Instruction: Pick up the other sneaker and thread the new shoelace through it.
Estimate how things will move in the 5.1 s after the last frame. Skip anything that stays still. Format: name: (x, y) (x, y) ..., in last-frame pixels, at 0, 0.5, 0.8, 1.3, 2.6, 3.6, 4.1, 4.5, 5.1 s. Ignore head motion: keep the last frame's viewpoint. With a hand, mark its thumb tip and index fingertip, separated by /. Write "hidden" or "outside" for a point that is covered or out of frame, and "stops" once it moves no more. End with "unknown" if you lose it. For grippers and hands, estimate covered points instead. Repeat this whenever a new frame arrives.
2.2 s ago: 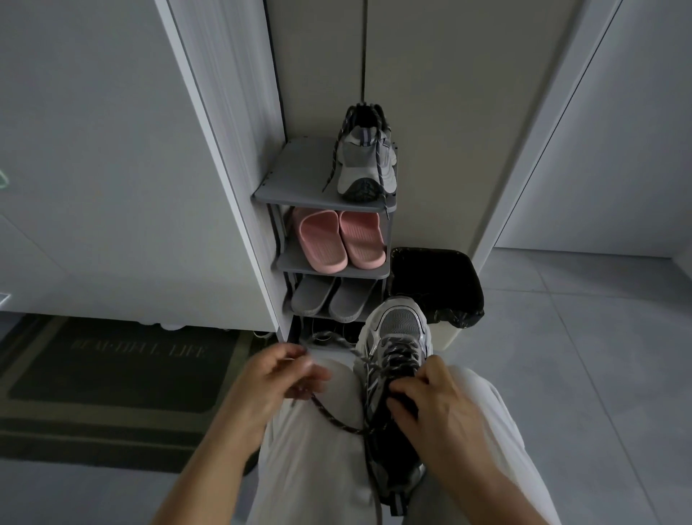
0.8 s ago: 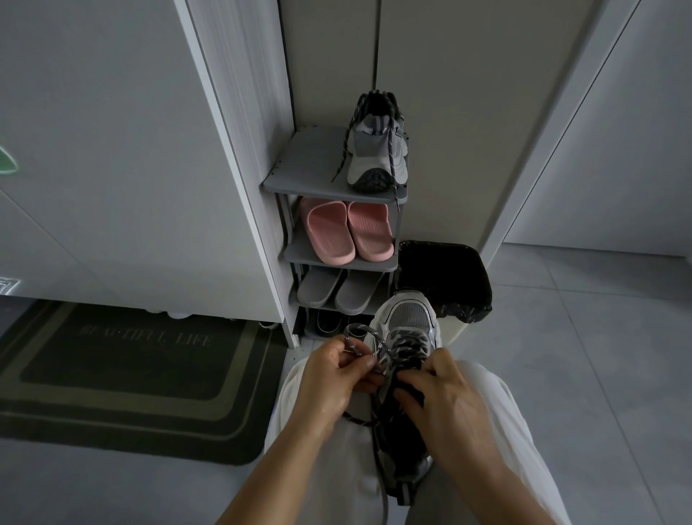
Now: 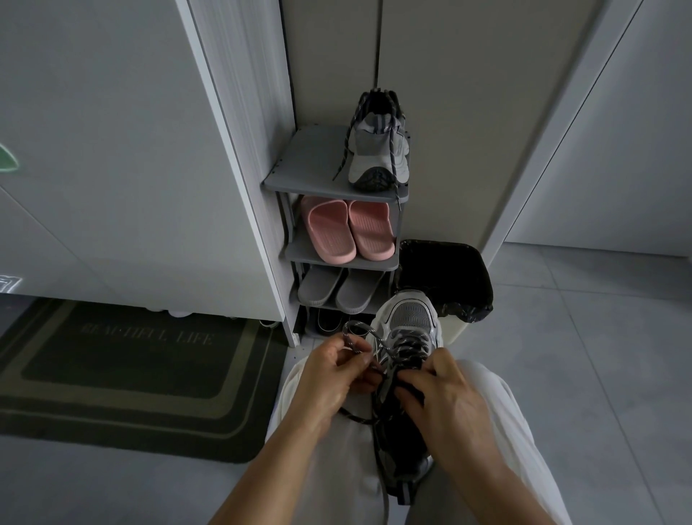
grey and white sneaker: (407, 389) (405, 389) (407, 388) (403, 387) (412, 392) (411, 392) (409, 390) (416, 391) (418, 422)
black and grey patterned shoelace: (382, 356) (381, 357) (382, 358) (386, 362) (410, 368) (413, 364) (412, 362) (419, 355) (421, 410)
left hand: (370, 355)/(374, 349) (375, 366)/(373, 356) (377, 366)/(373, 357) (381, 370)/(380, 363) (403, 387)/(393, 360) (408, 397)/(396, 345) (400, 413)/(410, 377) (424, 396)/(425, 385) (409, 473)/(417, 428)
right hand: (393, 398)/(396, 388) (397, 392)/(395, 387) (395, 402)/(395, 389) (385, 382)/(384, 381) (423, 400)/(436, 412) (505, 387)/(508, 381) (441, 390)/(434, 357) (429, 411)/(430, 364) (432, 468)/(430, 420)

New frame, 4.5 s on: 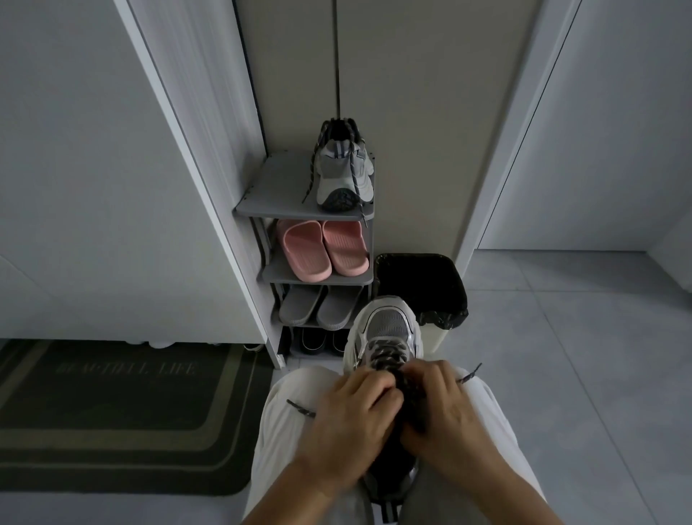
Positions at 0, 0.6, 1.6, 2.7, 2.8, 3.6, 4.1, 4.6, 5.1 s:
grey and white sneaker: (387, 398) (389, 428) (389, 427) (390, 429) (388, 429) (389, 429) (390, 429) (390, 432) (389, 437)
black and grey patterned shoelace: (388, 363) (391, 416) (392, 418) (394, 425) (392, 425) (392, 427) (396, 429) (394, 432) (393, 440)
left hand: (395, 402)/(395, 391) (383, 479)/(388, 433) (375, 393)/(374, 376) (381, 420)/(376, 418) (372, 422)/(369, 423) (370, 420)/(369, 415) (368, 432)/(365, 437) (374, 438)/(366, 435) (373, 461)/(369, 464)
right hand: (400, 416)/(399, 371) (404, 471)/(399, 424) (409, 408)/(407, 393) (407, 420)/(416, 423) (415, 426)/(420, 426) (408, 439)/(411, 428) (431, 434)/(430, 442) (417, 442)/(422, 435) (419, 461)/(429, 475)

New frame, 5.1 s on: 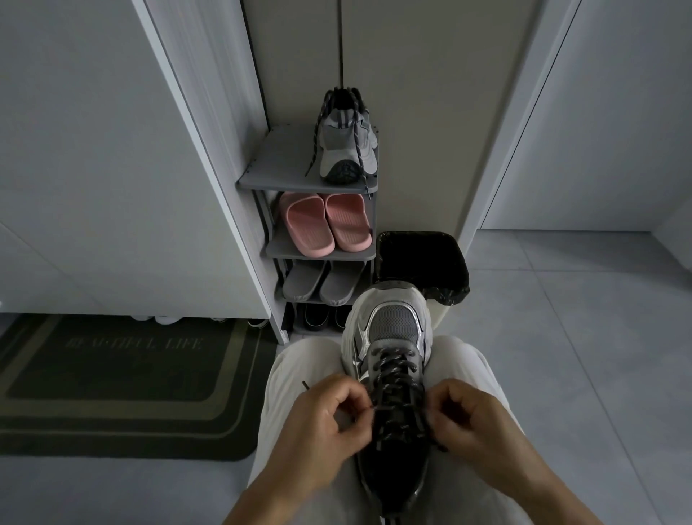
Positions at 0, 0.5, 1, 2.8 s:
black and grey patterned shoelace: (396, 398) (396, 401) (398, 414) (400, 410)
left hand: (376, 416)/(372, 419) (374, 436)/(368, 424) (372, 460)/(361, 468) (432, 522)/(432, 491)
right hand: (420, 418)/(430, 430) (421, 453)/(424, 414) (464, 473)/(485, 478) (419, 434)/(430, 441)

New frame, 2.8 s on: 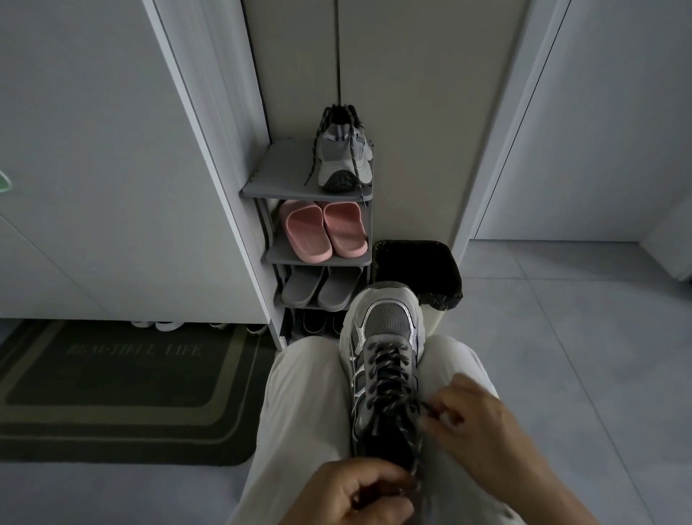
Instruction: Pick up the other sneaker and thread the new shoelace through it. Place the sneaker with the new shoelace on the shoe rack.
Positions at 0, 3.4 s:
grey and white sneaker: (385, 388) (286, 117)
black and grey patterned shoelace: (391, 394) (285, 107)
left hand: (419, 491)/(420, 467) (294, 118)/(277, 117)
right hand: (409, 416)/(419, 422) (367, 58)/(375, 53)

